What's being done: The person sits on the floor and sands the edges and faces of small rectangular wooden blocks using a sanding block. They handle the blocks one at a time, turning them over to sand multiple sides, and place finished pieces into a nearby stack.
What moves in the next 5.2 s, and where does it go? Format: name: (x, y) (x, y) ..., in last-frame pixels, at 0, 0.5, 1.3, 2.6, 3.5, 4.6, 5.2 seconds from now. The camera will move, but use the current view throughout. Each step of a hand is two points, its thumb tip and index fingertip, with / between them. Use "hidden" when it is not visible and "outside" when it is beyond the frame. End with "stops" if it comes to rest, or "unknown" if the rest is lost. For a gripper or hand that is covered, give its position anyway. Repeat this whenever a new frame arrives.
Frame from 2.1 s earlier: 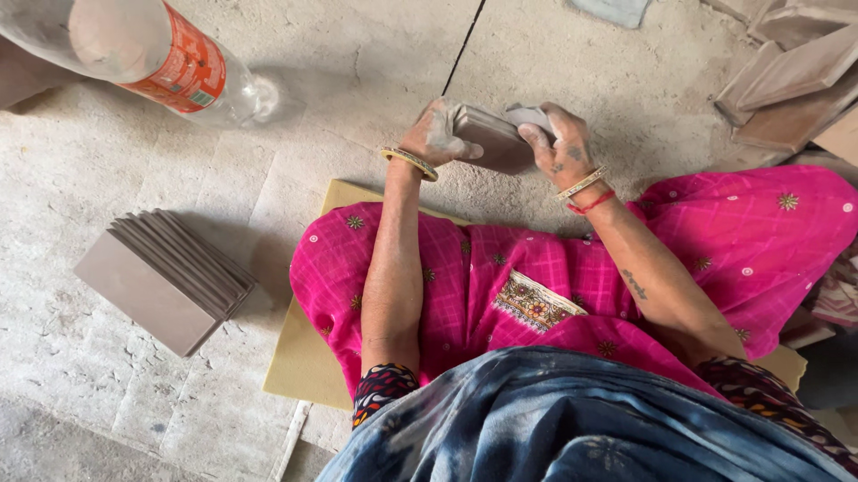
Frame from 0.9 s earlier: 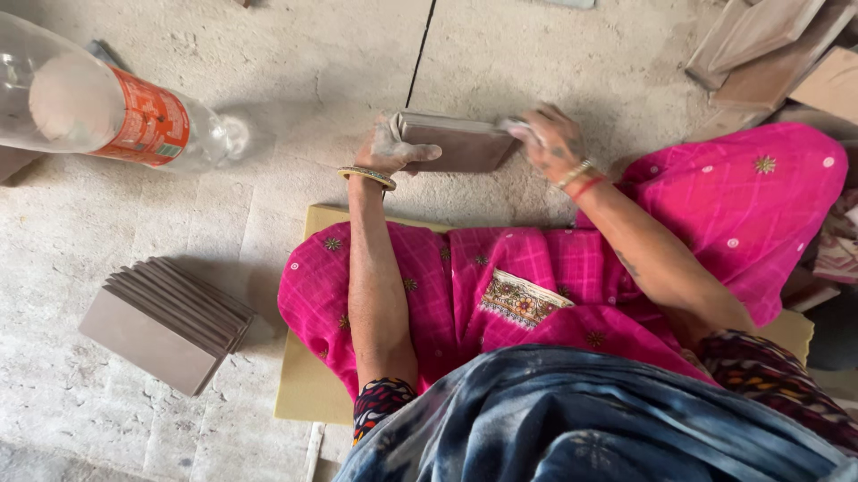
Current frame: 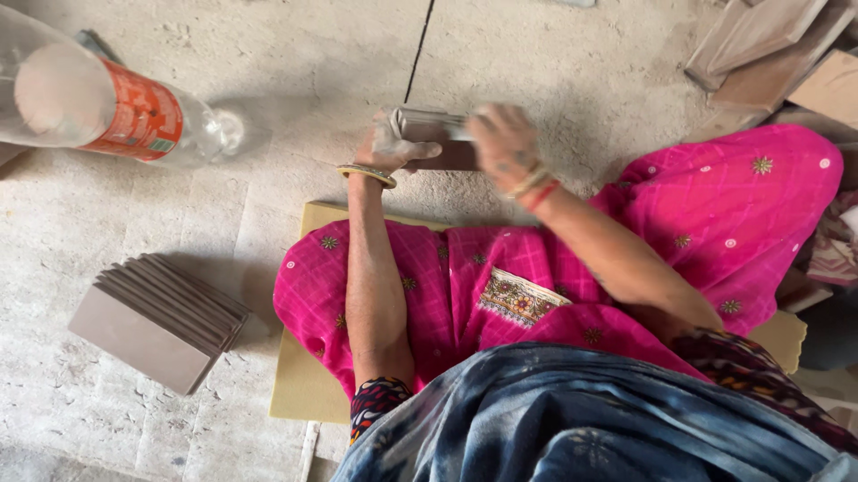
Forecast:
dusty gray-brown rectangular block: (442, 139) (479, 140) (428, 144) (434, 156) (476, 131) (439, 141) (441, 138)
small gray-blue sanding pad: (460, 129) (377, 125) (421, 130) (484, 148) (520, 115) (446, 141) (383, 147)
left hand: (438, 150)/(425, 127) (426, 149)/(425, 127) (428, 156)/(434, 131) (427, 171)/(411, 132) (480, 134)/(466, 104) (378, 114)/(424, 97) (353, 123)/(414, 90)
right hand: (473, 124)/(475, 130) (407, 132)/(398, 119) (447, 124)/(445, 128) (509, 158)/(494, 140) (549, 122)/(534, 106) (446, 144)/(450, 127) (401, 177)/(401, 137)

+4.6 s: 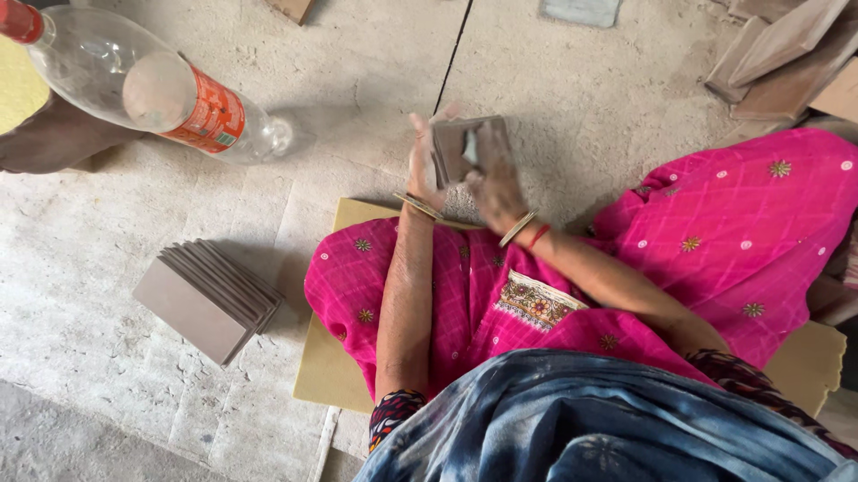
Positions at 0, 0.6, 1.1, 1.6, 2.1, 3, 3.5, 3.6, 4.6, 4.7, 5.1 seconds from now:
dusty gray-brown rectangular block: (466, 147) (469, 145) (474, 145) (491, 163) (364, 213) (202, 315) (185, 292) (185, 290) (178, 300) stops
small gray-blue sanding pad: (473, 149) (414, 151) (420, 152) (533, 112) (515, 134) (518, 126) (518, 126) (517, 128) (511, 131) stops
left hand: (412, 121)/(455, 110) (389, 130)/(446, 103) (382, 135)/(436, 108) (489, 206)/(471, 171) (351, 281)/(351, 235) (202, 331)/(222, 323) (202, 318)/(209, 324) (204, 317)/(208, 325) outside outside outside
right hand: (473, 150)/(479, 137) (429, 177)/(433, 145) (423, 174)/(428, 125) (525, 104)/(521, 101) (499, 125)/(507, 102) (516, 115)/(520, 103) (513, 114)/(520, 106) (513, 113)/(520, 105) (506, 116)/(515, 115) (506, 116)/(514, 115) (498, 115)/(510, 116)

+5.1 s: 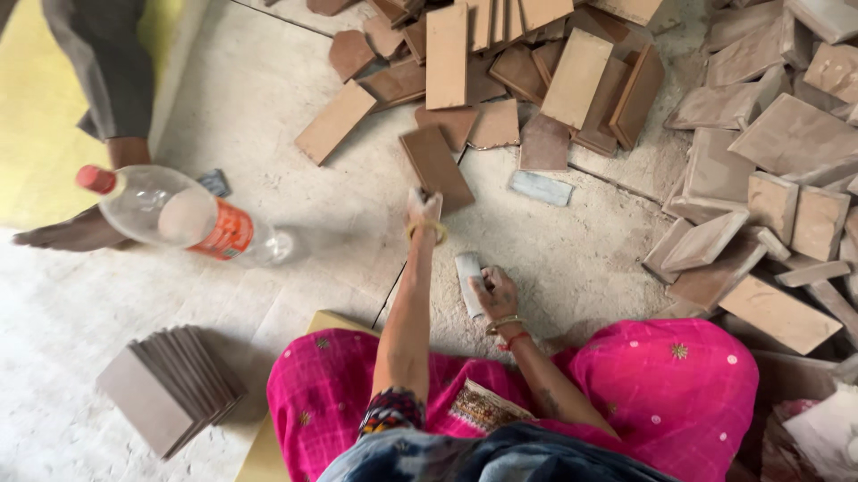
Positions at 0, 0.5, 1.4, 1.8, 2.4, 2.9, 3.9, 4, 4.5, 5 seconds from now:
dark brown rectangular block: (437, 169) (430, 250) (427, 253) (438, 246) (427, 241) (427, 241) (438, 245) (439, 246) (444, 234) (444, 234)
small gray-blue sanding pad: (471, 283) (480, 320) (466, 267) (463, 276) (441, 250) (425, 206) (451, 224) (446, 198) (420, 237) (421, 235)
left hand: (442, 177)/(432, 176) (425, 283)/(412, 262) (423, 244)/(402, 216) (431, 258)/(428, 224) (383, 218)/(380, 213) (389, 219)/(391, 214) (426, 249)/(431, 231) (425, 248)/(427, 231) (379, 216)/(377, 210) (383, 216)/(385, 212)
right hand: (464, 269)/(476, 269) (466, 298)/(476, 287) (492, 292)/(473, 270) (468, 320)/(466, 281) (440, 298)/(450, 249) (423, 259)/(433, 217) (433, 263)/(459, 223) (429, 253)/(457, 213) (420, 277)/(429, 229) (425, 275)/(427, 231)

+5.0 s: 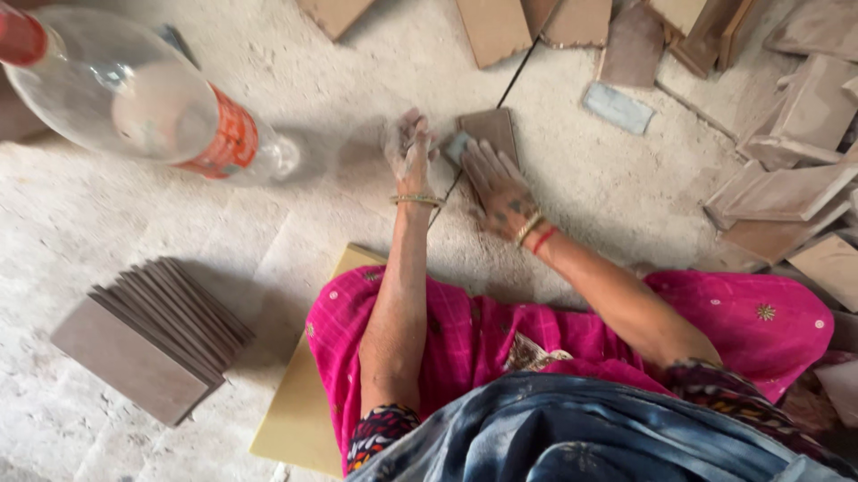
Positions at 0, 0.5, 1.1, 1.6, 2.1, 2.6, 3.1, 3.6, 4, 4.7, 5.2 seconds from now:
dark brown rectangular block: (491, 150) (493, 158) (489, 204) (485, 209) (487, 169) (482, 177) (493, 193) (508, 205) stops
small gray-blue sanding pad: (459, 147) (486, 172) (470, 167) (503, 205) (456, 174) (466, 177) (506, 146) (517, 144) (520, 138) (518, 139) (518, 162)
left hand: (422, 120)/(414, 113) (473, 126)/(461, 97) (435, 112)/(425, 115) (472, 200)/(504, 165) (461, 218)/(433, 161) (440, 167)/(427, 143) (461, 234)/(450, 239) (451, 198)/(446, 188) (463, 194)/(451, 180) (456, 193)/(441, 174) (445, 168)/(441, 147)
right hand: (460, 196)/(466, 143) (469, 226)/(493, 179) (446, 225)/(472, 171) (493, 266)/(512, 219) (459, 221)/(462, 180) (461, 226)/(476, 173) (475, 206)/(506, 166) (486, 199)/(520, 160) (490, 185)/(525, 149) (478, 195)/(508, 149) (483, 220)/(513, 169)

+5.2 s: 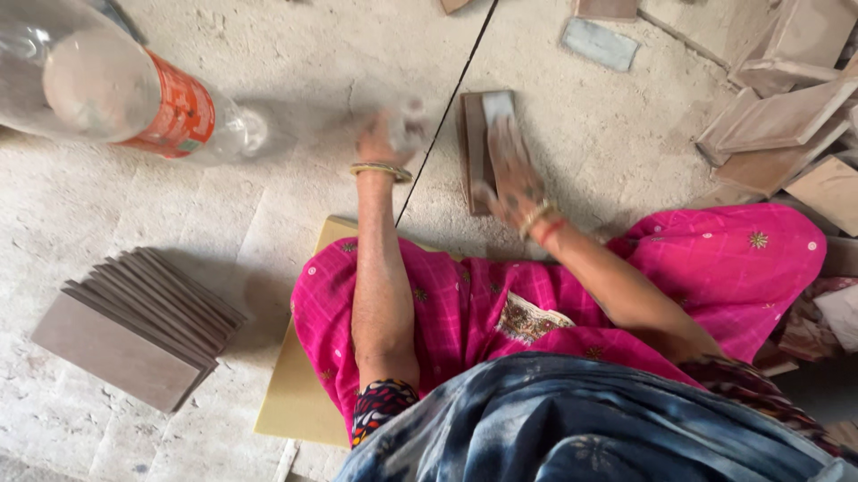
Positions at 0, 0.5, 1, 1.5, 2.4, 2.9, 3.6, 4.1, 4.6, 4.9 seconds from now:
dark brown rectangular block: (483, 151) (483, 151) (483, 151) (472, 157) (479, 161) (478, 131) (462, 137) (479, 132) (499, 188) (507, 187)
small gray-blue sanding pad: (499, 110) (469, 124) (476, 119) (488, 124) (489, 152) (434, 129) (521, 90) (517, 96) (535, 137) (543, 140)
left hand: (423, 124)/(417, 102) (386, 75)/(376, 63) (441, 109)/(447, 80) (436, 99)/(422, 92) (447, 154)/(479, 104) (426, 146)/(396, 91) (415, 134)/(394, 128) (438, 119)/(398, 112) (434, 162)/(426, 143) (449, 171)/(436, 141)
right hand: (468, 175)/(494, 118) (471, 202)/(465, 145) (469, 184)/(472, 132) (462, 192)/(485, 140) (474, 209)/(485, 163) (428, 190)/(430, 141) (483, 149)/(512, 101) (491, 133)/(517, 89) (534, 148)/(539, 128) (545, 161)/(545, 142)

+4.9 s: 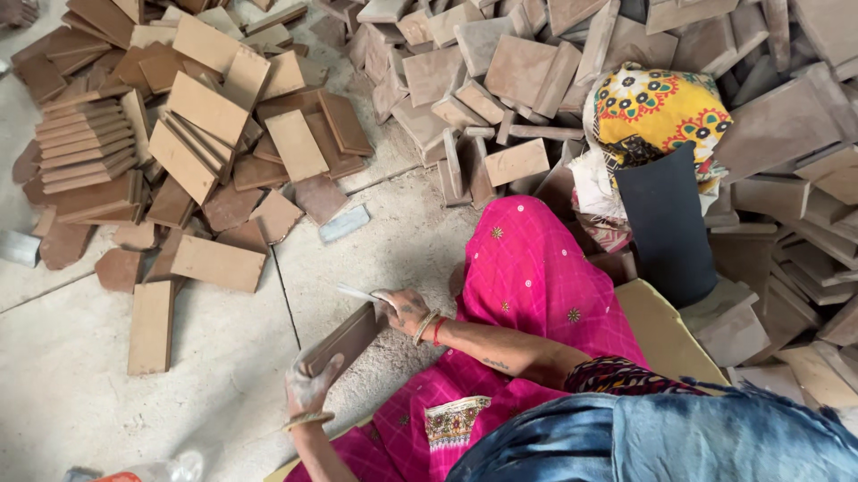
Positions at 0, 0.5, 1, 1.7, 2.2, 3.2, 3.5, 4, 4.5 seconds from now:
dark brown rectangular block: (342, 344) (345, 342) (350, 345) (360, 336) (359, 332) (359, 331) (373, 325) (362, 336) (376, 324)
small gray-blue sanding pad: (357, 292) (343, 306) (341, 318) (358, 308) (355, 328) (348, 321) (311, 376) (378, 292) (328, 357)
left hand: (342, 358)/(325, 347) (347, 356)/(325, 344) (360, 355)/(340, 338) (363, 355)/(346, 333) (367, 349)/(347, 334) (372, 345)/(349, 331) (366, 345)/(361, 340) (366, 365)/(351, 344) (369, 354)/(358, 344)
right hand: (371, 300)/(361, 291) (382, 310)/(340, 298) (378, 321)/(346, 317) (387, 317)/(364, 311) (381, 325)/(363, 323) (375, 313)/(344, 316) (345, 360)/(321, 364) (401, 297)/(379, 284) (358, 345)/(336, 345)

